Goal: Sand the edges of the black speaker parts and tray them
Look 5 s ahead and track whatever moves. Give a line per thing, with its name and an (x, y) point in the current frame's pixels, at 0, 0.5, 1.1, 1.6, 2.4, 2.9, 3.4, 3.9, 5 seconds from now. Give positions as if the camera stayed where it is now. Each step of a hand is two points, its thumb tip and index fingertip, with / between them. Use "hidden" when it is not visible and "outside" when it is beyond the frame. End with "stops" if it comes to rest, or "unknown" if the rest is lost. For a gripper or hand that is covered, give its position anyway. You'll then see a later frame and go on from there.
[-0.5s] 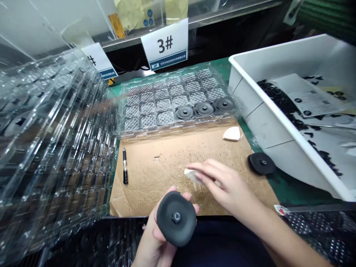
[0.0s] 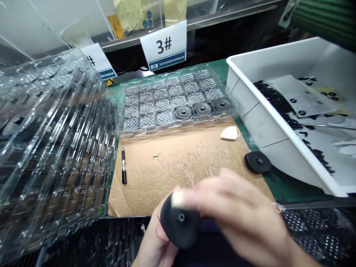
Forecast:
black rounded-square speaker part: (181, 220) (169, 214) (170, 210) (173, 200) (175, 214) (175, 213) (175, 208) (176, 211) (170, 203)
white wedge-shaped sanding sponge: (182, 199) (185, 205) (212, 202) (208, 199) (204, 196) (187, 200) (186, 205) (185, 210) (182, 224)
left hand: (163, 221)/(176, 191) (152, 225)/(163, 189) (154, 224)/(164, 183) (169, 211)/(170, 188) (156, 223)/(170, 186) (165, 227)/(171, 190) (170, 221)/(165, 185) (174, 228)/(168, 189) (170, 207)/(166, 183)
right hand: (199, 201)/(181, 192) (194, 206)/(176, 205) (211, 200)/(197, 188) (183, 223)/(160, 209) (207, 190)/(197, 180) (190, 201)/(172, 202) unknown

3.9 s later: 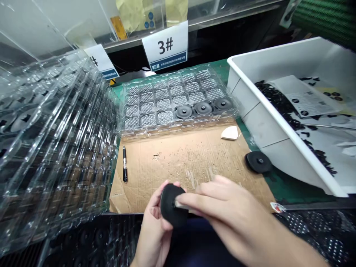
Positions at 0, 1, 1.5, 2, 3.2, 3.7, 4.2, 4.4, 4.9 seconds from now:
black rounded-square speaker part: (174, 205) (168, 198) (175, 204) (184, 211) (175, 206) (170, 195) (169, 195) (179, 203) (193, 236)
white wedge-shaped sanding sponge: (182, 204) (178, 219) hidden hidden hidden (193, 178) (159, 189) (194, 201) hidden
left hand: (171, 221)/(166, 185) (168, 202)/(165, 180) unknown
right hand: (200, 210)/(175, 208) (177, 206)/(161, 206) (203, 202)/(185, 200) (193, 188)/(177, 190) (177, 184)/(161, 188) (191, 176)/(182, 169) (176, 199)/(161, 188) (206, 203)/(187, 195) (199, 215)/(177, 216)

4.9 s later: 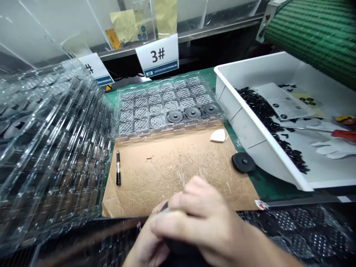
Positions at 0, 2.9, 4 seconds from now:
black rounded-square speaker part: (177, 232) (174, 203) (176, 221)
left hand: (166, 219)/(178, 197) (183, 214)/(147, 177) (181, 241)/(169, 178)

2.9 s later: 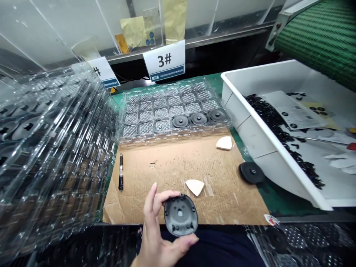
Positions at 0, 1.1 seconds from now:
black rounded-square speaker part: (181, 216) (183, 236)
left hand: (190, 229)/(153, 185) (190, 261)/(175, 187)

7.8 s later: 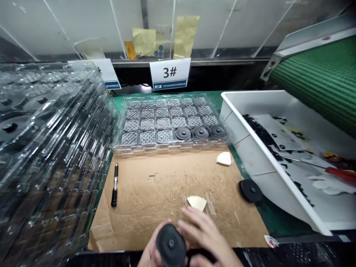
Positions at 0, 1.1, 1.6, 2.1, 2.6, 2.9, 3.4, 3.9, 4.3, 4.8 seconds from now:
black rounded-square speaker part: (171, 245) (164, 229) (188, 257) (182, 266) (165, 229) (170, 228) (173, 257) outside (180, 266) outside
white wedge-shaped sanding sponge: (197, 202) (179, 264) (190, 229) (178, 224) (196, 224) (201, 210) outside (201, 216) (205, 231) hidden
left hand: (155, 249)/(168, 224) (166, 238)/(162, 204) (179, 246)/(182, 218) outside/(180, 233) (154, 238)/(162, 206) (162, 242)/(163, 206) (177, 263)/(170, 220) outside/(175, 227) outside/(176, 226) outside/(173, 232)
right hand: (189, 246)/(179, 223) (173, 249)/(154, 252) (205, 254)/(186, 244) (186, 226)/(169, 226) (196, 227)/(189, 212) (199, 211)/(189, 199) outside (203, 211)/(188, 205) (207, 222)/(195, 212) (192, 260)/(172, 256)

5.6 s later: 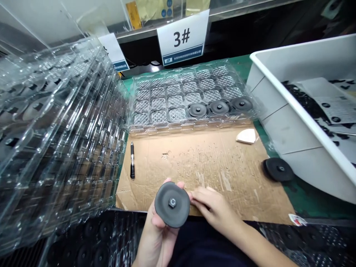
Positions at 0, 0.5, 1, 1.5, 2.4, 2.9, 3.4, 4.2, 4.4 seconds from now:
black rounded-square speaker part: (172, 204) (172, 207) (178, 211) (183, 217) (184, 214) (187, 210) (187, 219) (189, 222) (195, 226)
white wedge-shaped sanding sponge: hidden (181, 229) (188, 212) (212, 203) (232, 216) (241, 207) (185, 235) (219, 204) (229, 189)
left hand: (156, 216)/(167, 182) (165, 220)/(168, 187) unknown
right hand: (196, 195)/(188, 196) (179, 224)/(163, 223) (207, 221)/(187, 216) (216, 198)/(205, 193) (235, 213)/(221, 203) (235, 208)/(220, 188) (205, 240)/(183, 235) (220, 194)/(209, 186) (230, 184)/(219, 173)

